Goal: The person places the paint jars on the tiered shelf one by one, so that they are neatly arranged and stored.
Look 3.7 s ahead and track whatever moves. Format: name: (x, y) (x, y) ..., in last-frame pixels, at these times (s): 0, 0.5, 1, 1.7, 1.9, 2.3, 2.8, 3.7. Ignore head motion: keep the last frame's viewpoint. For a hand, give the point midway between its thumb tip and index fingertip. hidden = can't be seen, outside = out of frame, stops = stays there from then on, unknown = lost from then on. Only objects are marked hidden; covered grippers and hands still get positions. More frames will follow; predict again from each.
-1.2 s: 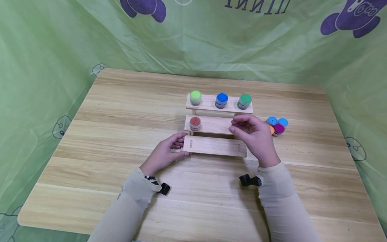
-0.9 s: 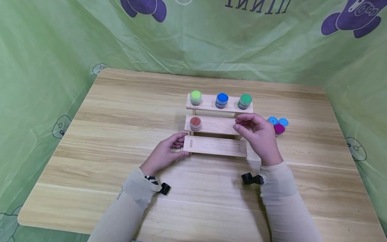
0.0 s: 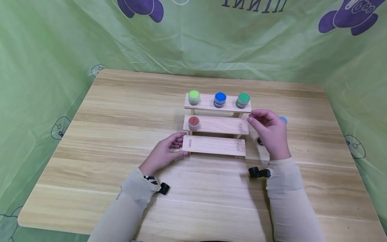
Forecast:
right hand: (251, 116) (262, 112) (270, 111) (280, 111) (282, 111) (286, 112) (286, 114) (283, 117)

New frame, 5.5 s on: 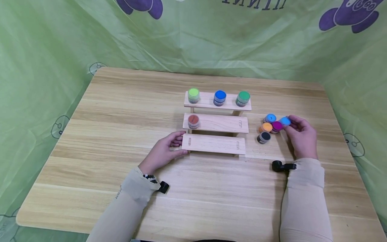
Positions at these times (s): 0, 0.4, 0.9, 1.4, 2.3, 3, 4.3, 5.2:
light blue paint jar: (285, 123) (286, 122) (287, 122) (287, 121) (288, 119) (282, 118) (262, 118) (254, 118)
right hand: (288, 120) (290, 119) (291, 119) (291, 118) (292, 117) (285, 115) (265, 115) (257, 115)

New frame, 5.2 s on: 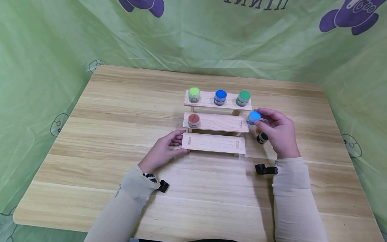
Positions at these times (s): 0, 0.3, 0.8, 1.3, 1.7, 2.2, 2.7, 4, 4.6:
light blue paint jar: (254, 118) (251, 118) (248, 118) (235, 121) (229, 122) (223, 122) (221, 122) stops
right hand: (257, 115) (255, 115) (251, 116) (237, 119) (231, 120) (225, 120) (223, 120) (222, 120) (230, 117)

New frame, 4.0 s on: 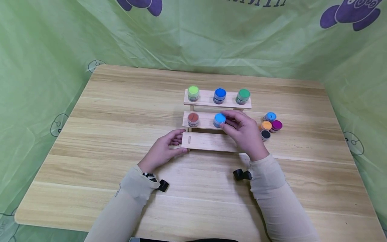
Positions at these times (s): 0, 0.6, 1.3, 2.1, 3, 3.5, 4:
right hand: (221, 119) (230, 116) (249, 111) (275, 106) (281, 108) (279, 110) (279, 114)

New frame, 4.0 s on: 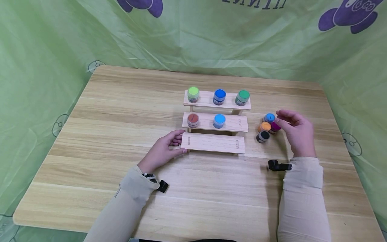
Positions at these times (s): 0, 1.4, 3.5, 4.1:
right hand: (278, 115) (274, 124) (279, 121) (275, 119)

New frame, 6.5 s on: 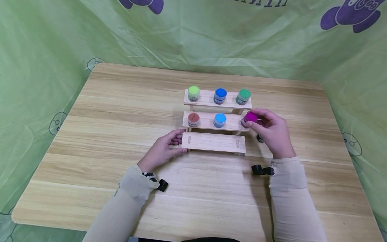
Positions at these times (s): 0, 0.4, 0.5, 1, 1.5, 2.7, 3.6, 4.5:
magenta paint jar: (249, 120) (246, 120) (245, 120) (243, 120) stops

